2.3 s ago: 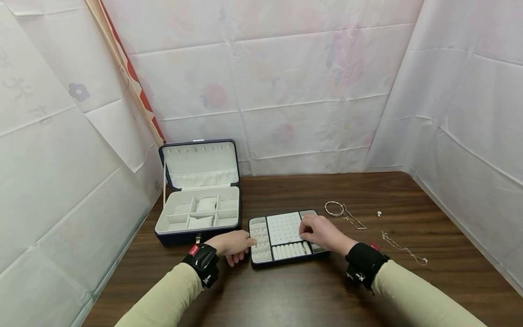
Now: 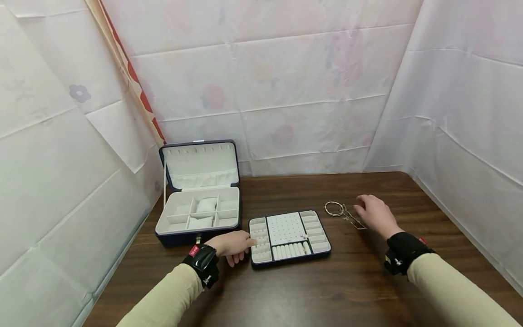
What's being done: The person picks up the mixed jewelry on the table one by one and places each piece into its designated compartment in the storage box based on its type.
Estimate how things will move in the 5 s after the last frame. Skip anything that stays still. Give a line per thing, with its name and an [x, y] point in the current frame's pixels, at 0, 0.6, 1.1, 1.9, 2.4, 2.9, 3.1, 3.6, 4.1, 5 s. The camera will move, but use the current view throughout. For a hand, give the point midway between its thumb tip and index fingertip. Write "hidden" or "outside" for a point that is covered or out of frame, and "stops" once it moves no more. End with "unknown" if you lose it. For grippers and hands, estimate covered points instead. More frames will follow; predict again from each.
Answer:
right hand: [351, 204] [378, 209] [376, 210] [376, 214] [375, 216] [373, 216] [373, 215] [372, 220] stops

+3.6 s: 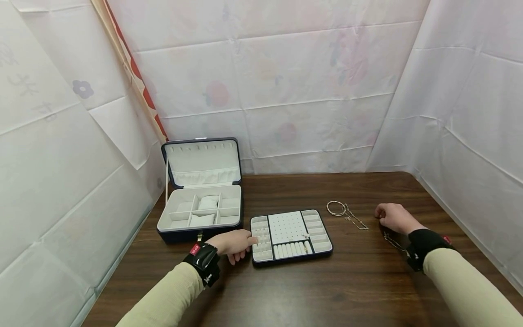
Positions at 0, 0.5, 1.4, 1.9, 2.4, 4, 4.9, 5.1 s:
small pearl stud earring: [378, 217] [377, 217] [376, 217] [376, 216] [375, 216] [352, 203] [341, 203] [336, 204]
right hand: [374, 220] [374, 220] [374, 219] [370, 218] [369, 217] [347, 205] [336, 206] [331, 206]

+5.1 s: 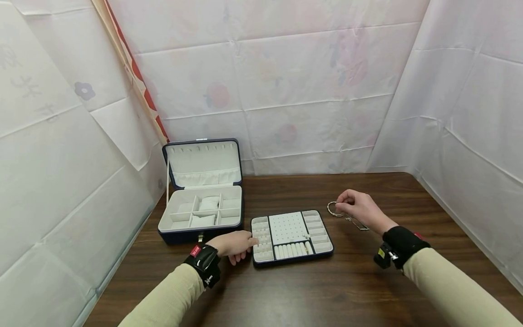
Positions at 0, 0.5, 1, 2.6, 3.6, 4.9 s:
small pearl stud earring: [337, 204] [329, 208] [322, 212] [313, 223] [307, 228] [303, 230]
right hand: [332, 206] [323, 208] [315, 211] [305, 220] [299, 226] [296, 230]

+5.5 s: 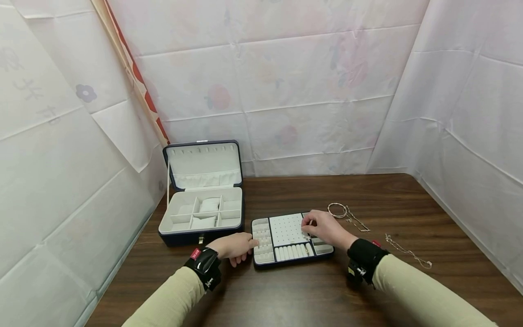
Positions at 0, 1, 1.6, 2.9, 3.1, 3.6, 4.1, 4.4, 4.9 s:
right hand: [296, 230] [294, 232] [294, 233] [304, 219] [310, 217] [315, 219] [315, 223] stops

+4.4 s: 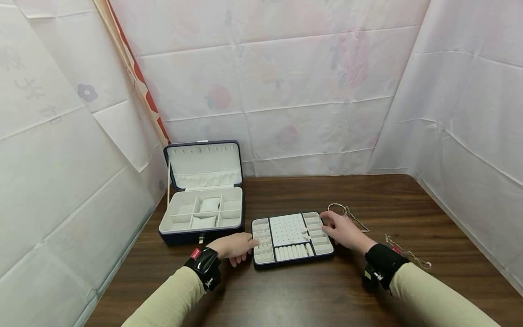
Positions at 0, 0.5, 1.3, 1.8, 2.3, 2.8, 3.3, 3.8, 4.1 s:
left hand: [248, 249] [248, 250] [247, 248] [230, 226] [187, 194] [162, 192] [158, 202] unknown

